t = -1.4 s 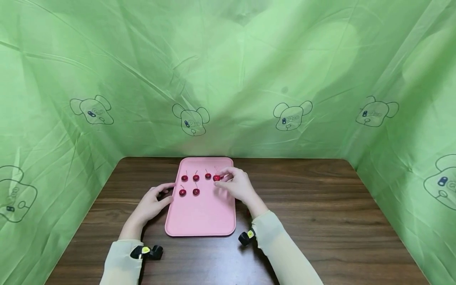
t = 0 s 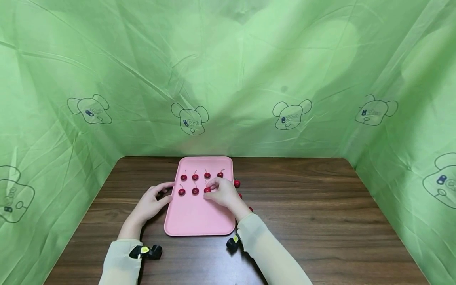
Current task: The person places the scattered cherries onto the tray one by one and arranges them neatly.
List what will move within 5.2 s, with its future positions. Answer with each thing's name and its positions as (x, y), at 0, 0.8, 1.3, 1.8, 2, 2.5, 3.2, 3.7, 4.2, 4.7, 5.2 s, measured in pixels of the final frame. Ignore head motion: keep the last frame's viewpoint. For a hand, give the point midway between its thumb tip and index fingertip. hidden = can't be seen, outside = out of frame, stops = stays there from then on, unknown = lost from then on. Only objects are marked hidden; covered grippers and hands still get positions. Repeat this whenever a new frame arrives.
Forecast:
right hand: (204, 192) (223, 188) (244, 195) (252, 208) (250, 212) stops

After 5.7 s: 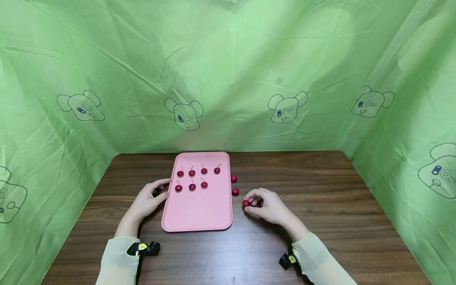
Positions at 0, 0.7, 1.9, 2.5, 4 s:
red cherry: (246, 203) (246, 199) (224, 177) (218, 181) (218, 185)
right hand: (245, 207) (245, 202) (223, 178) (216, 183) (216, 187)

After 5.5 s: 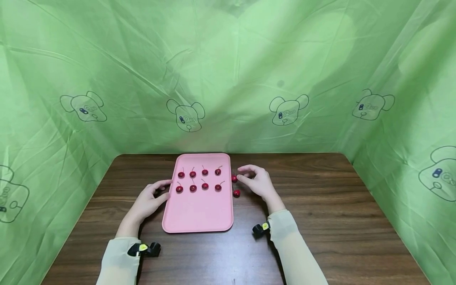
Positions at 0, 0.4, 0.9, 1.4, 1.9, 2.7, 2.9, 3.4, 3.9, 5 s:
red cherry: (234, 179) (234, 179) (235, 178) (234, 177) (234, 177) (237, 176) (237, 174) (229, 171) (198, 187) (177, 203)
right hand: (237, 174) (235, 176) (234, 178) (233, 179) (233, 180) (236, 177) (235, 176) (227, 173) (195, 188) (173, 205)

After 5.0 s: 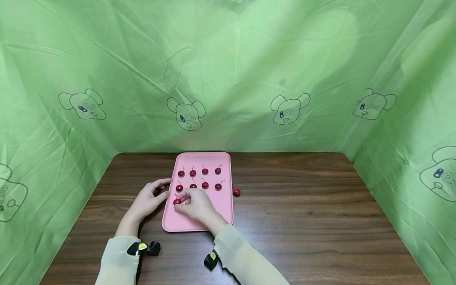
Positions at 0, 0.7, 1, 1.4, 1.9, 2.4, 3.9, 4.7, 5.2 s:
right hand: (173, 204) (174, 206) (179, 204) (197, 195) (239, 180) (242, 185) (235, 194) stops

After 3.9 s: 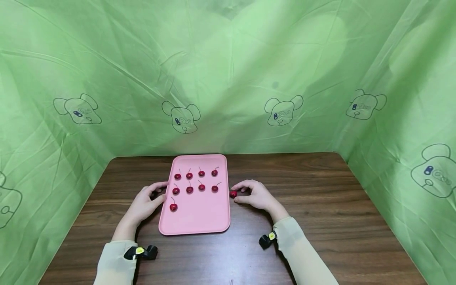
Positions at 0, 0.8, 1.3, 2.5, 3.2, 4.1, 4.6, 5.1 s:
red cherry: (233, 194) (233, 193) (233, 193) (230, 185) (197, 188) (187, 204) (189, 206) (189, 208)
right hand: (232, 196) (231, 196) (231, 196) (228, 187) (194, 191) (184, 208) (186, 210) (186, 212)

